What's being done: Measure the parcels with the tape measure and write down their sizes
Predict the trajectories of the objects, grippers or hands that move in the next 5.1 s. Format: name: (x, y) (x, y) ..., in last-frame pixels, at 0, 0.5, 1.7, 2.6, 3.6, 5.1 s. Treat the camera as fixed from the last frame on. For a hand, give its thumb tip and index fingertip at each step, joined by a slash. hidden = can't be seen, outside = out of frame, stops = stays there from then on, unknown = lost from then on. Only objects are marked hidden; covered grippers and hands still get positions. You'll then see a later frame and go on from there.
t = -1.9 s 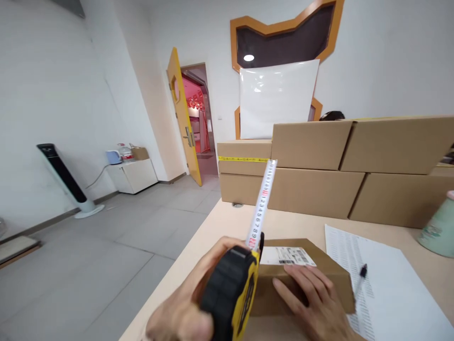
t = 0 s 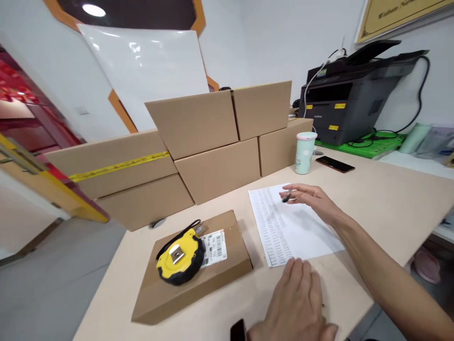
black and clear pen: (289, 198) (298, 204) (303, 200) stops
left hand: (340, 322)/(317, 275) (336, 269)/(304, 236) stops
right hand: (291, 195)/(284, 191) (288, 192)/(278, 198) (281, 211)/(290, 214) stops

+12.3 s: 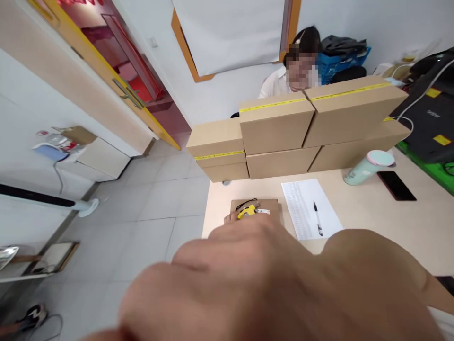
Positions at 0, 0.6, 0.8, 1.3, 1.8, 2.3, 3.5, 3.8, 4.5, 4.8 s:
yellow and black tape measure: hidden (249, 218) (248, 216) (238, 221) (218, 211) (218, 210) (216, 212) stops

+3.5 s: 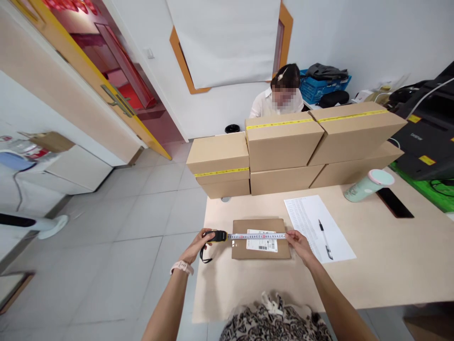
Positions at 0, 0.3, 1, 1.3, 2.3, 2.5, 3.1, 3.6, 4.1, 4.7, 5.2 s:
yellow and black tape measure: (219, 236) (218, 239) (218, 238) (218, 239) (224, 266) (230, 264) (244, 293) (280, 319) (286, 300) (277, 304) (277, 303)
left hand: (213, 233)/(215, 231) (213, 236)/(215, 234) (212, 236)/(215, 234) (212, 237)/(216, 234) (215, 262)/(222, 259) (220, 259)/(227, 257) (234, 298)/(241, 279) (278, 331)/(274, 296) (292, 308)/(282, 276) (279, 293)/(275, 278) (274, 287)/(275, 277)
right hand: (285, 234)/(286, 234) (285, 234)/(286, 234) (285, 234)/(286, 235) (285, 235)/(286, 235) (301, 248)/(295, 243) (292, 250)/(287, 243) (302, 215)/(293, 206) (271, 212)/(269, 208) (267, 220)/(267, 222) stops

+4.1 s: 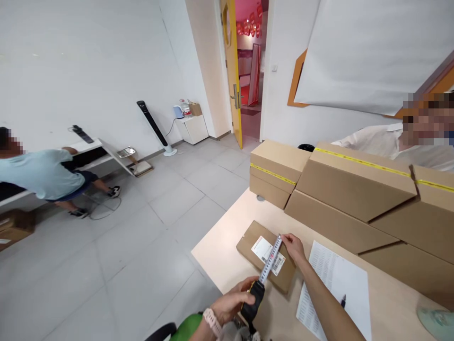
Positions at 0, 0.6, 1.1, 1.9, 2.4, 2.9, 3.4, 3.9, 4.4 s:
yellow and black tape measure: (253, 297) (245, 295) (245, 296) (245, 297) (227, 274) (230, 255) (241, 246) (258, 293) (261, 312)
flat cardboard parcel with white label: (267, 256) (267, 256) (267, 256) (267, 256) (267, 256) (271, 255) (276, 247) (272, 245) (272, 245)
left hand: (253, 306)/(263, 281) (251, 289)/(256, 279) (251, 283)/(256, 280) (250, 285)/(256, 281) (226, 269)/(234, 256) (230, 245)/(239, 240) (243, 241)/(250, 230) (263, 284)/(266, 266) (267, 305)/(269, 282)
right hand: (282, 236)/(281, 239) (278, 235)/(279, 240) (279, 236)/(279, 240) (279, 237)/(279, 241) (304, 254)/(301, 254) (297, 275)/(293, 268) (298, 256)/(299, 262) (295, 226)/(290, 221) (281, 228)/(277, 229)

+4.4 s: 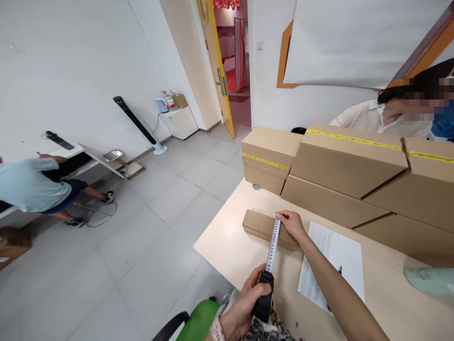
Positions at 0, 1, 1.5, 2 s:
left hand: (268, 288)/(269, 267) (264, 294)/(266, 271) (265, 296)/(267, 272) (264, 301)/(266, 268)

